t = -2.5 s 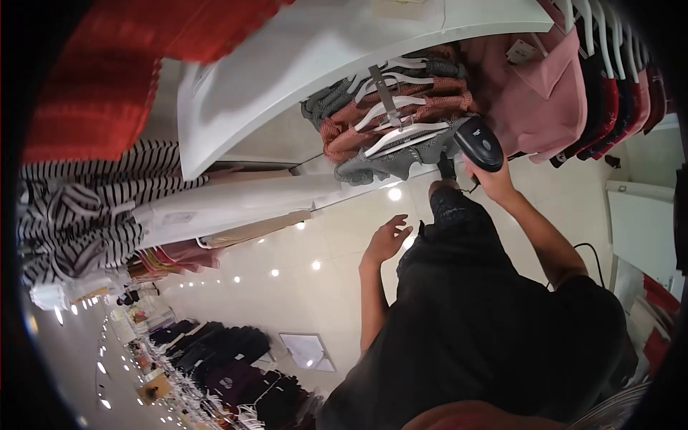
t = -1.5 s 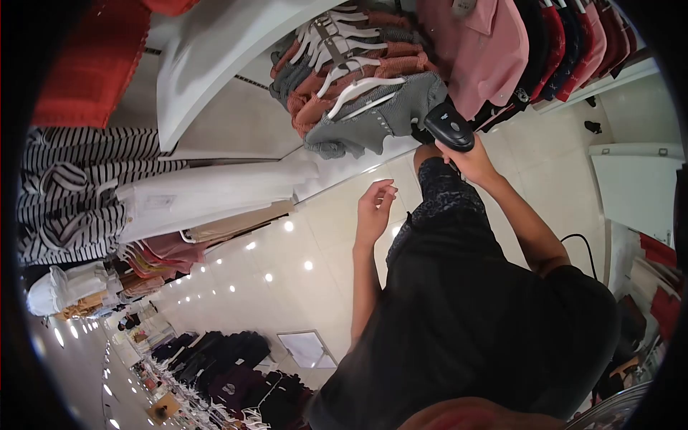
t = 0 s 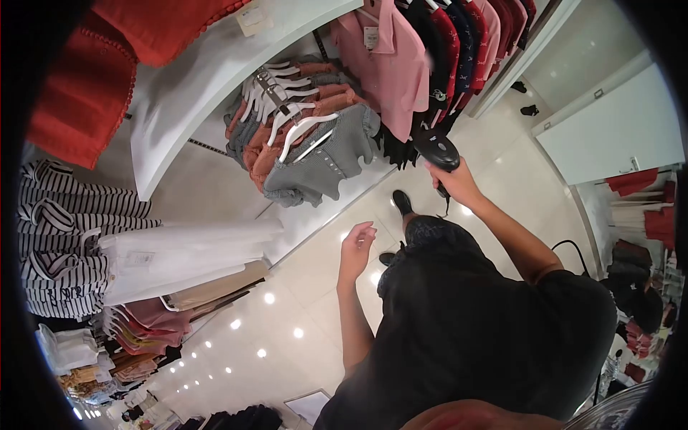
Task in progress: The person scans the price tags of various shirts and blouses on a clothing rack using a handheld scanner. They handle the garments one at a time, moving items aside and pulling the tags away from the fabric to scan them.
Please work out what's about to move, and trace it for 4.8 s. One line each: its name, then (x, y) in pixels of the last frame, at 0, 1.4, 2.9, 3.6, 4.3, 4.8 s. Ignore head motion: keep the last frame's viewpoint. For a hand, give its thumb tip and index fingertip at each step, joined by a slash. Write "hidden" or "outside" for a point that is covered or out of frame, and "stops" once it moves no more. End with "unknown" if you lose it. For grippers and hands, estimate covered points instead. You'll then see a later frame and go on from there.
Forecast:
black handheld barcode scanner: (436, 150) (389, 69) (481, 87) (486, 92) (533, 139) (549, 96)
pink collared shirt: (387, 62) (388, 47) (416, 22) (416, 45) (414, 16) (414, 16)
left hand: (373, 232)/(372, 224) (369, 47)/(364, 41) (420, 70)/(413, 75) (402, 138)/(399, 142) (456, 235)/(456, 234) (485, 149)/(486, 155)
right hand: (426, 166)/(430, 171) (379, 84)/(378, 63) (470, 96)/(460, 84) (480, 103)/(472, 95) (528, 153)/(520, 147) (549, 109)/(542, 102)

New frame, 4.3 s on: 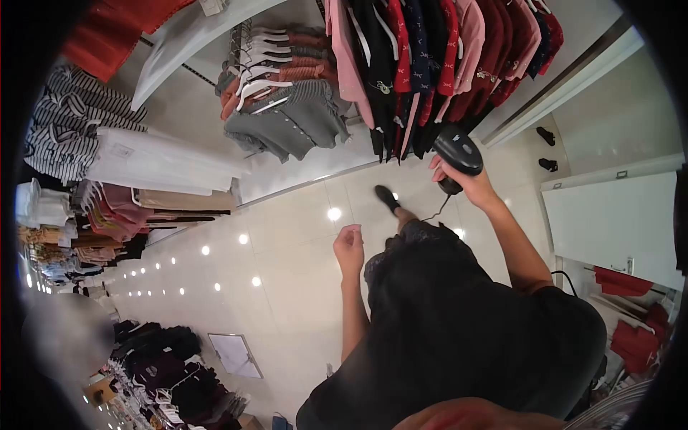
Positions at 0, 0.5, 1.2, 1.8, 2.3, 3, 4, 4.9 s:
black handheld barcode scanner: (458, 152) (519, 119) (539, 91) (512, 33) (541, 40) (529, 19) (552, 47) (553, 48)
left hand: (357, 228)/(360, 227) (417, 153)/(418, 161) outside outside (518, 11)/outside outside (507, 27)/(500, 10) (516, 45)/(497, 30)
right hand: (444, 164)/(437, 155) (511, 131)/(505, 122) (534, 106)/(531, 97) (499, 45)/(498, 34) (524, 41)/(521, 37) (520, 27)/(515, 20) (549, 57)/(545, 51) (548, 58)/(544, 52)

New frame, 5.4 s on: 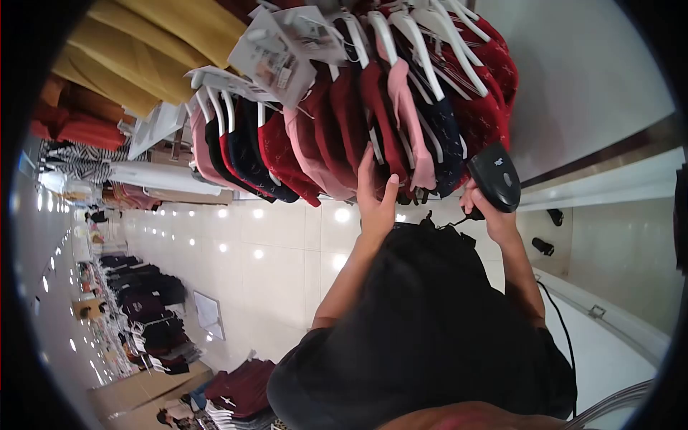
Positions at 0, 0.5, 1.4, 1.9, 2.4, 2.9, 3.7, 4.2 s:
black handheld barcode scanner: (495, 178) (491, 194) (441, 164) (434, 154) (430, 150) (409, 140) (408, 184) (275, 215)
maroon shirt: (383, 118) (386, 121) (414, 99) (416, 92) (421, 89) (421, 85) (451, 104) (451, 104)
dark shirt with price tag: (368, 118) (368, 118) (400, 121) (381, 99) (379, 96) (389, 88) hidden hidden
left hand: (394, 176)/(372, 148) (395, 170)/(373, 146) (421, 178)/(412, 144) (390, 120)/(374, 103) (398, 139)/(371, 113) (387, 105)/(364, 82) (374, 242)/(377, 231) (273, 271)/(273, 262)
right hand: (475, 188)/(471, 181) (470, 209)/(468, 201) (424, 182)/(419, 171) (419, 175)/(418, 155) (411, 164)/(414, 143) (397, 156)/(401, 152) (395, 194)/(390, 180) (273, 226)/(272, 217)

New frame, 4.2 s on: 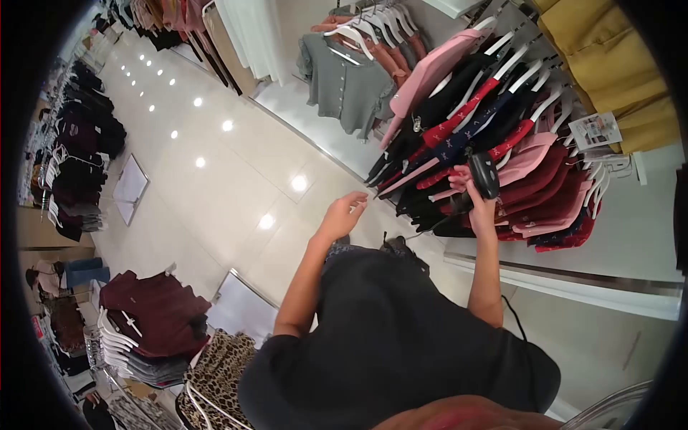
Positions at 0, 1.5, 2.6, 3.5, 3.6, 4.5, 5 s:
black handheld barcode scanner: (483, 175) (303, 22) outside (178, 9) (176, 11) (147, 13) (147, 8)
left hand: (364, 205)/(366, 196) (244, 105)/(249, 102) (167, 69)/(171, 68) (167, 21)/(170, 17) (165, 21)/(169, 17) (116, 38)/(126, 25) (135, 27)/(137, 32)
right hand: (470, 179)/(466, 170) (290, 29)/(290, 30) (207, 4)/(209, 6) (172, 14)/(174, 12) (169, 16)/(172, 15) (143, 18)/(144, 16) (144, 13)/(144, 12)

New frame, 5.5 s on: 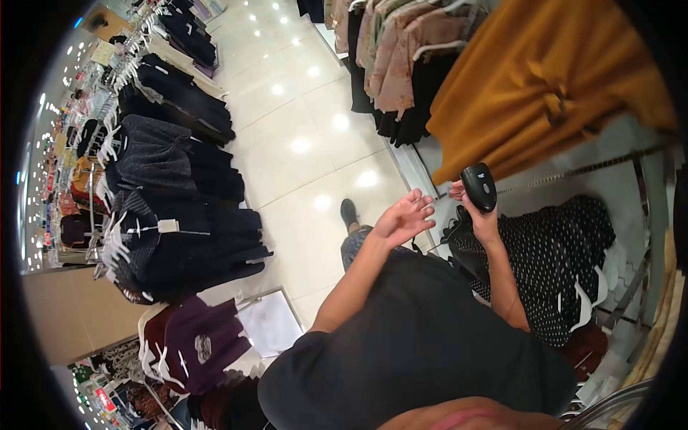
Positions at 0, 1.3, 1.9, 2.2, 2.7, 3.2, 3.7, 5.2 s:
black handheld barcode scanner: (478, 188) (357, 1) outside outside (308, 8) (293, 29) (296, 10) outside
left hand: (414, 198)/(417, 192) (304, 30)/(310, 25) (312, 4)/(322, 11) (317, 6)/(314, 16) outside (293, 2)/(303, 9) (325, 3)/(326, 8) outside
right hand: (462, 194)/(460, 183) (347, 5)/(344, 3) outside outside (304, 8)/(312, 8) (287, 28)/(297, 25) (293, 8)/(302, 9) outside

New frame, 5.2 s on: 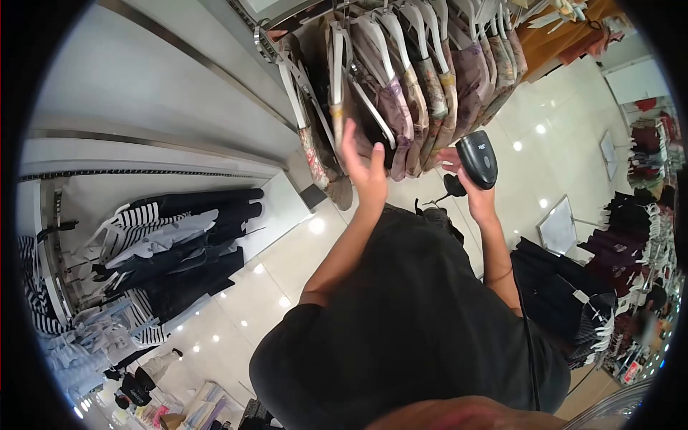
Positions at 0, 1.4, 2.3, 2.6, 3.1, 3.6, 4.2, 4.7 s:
black handheld barcode scanner: (476, 161) hidden (557, 158) (557, 158) (538, 134) (511, 110) (524, 130) (523, 125)
lilac floral blouse: (398, 118) (375, 115) stops
beige floral blouse: (415, 107) (387, 106) stops
green floral blouse: (433, 102) (433, 102) (424, 91) (435, 91) (419, 102) (408, 83) (428, 80) (428, 80)
tan and yellow floral blouse: (448, 99) (448, 99) (448, 99) (450, 107) (453, 91) (439, 97) (425, 107) (437, 105)
left hand: (380, 145)/(354, 123) (420, 139)/(386, 115) (424, 112)/(413, 100) (446, 102)/(404, 89) (462, 99)/(404, 81) (424, 83)/(405, 69) (414, 88)/(412, 83) (442, 106)/(422, 97)

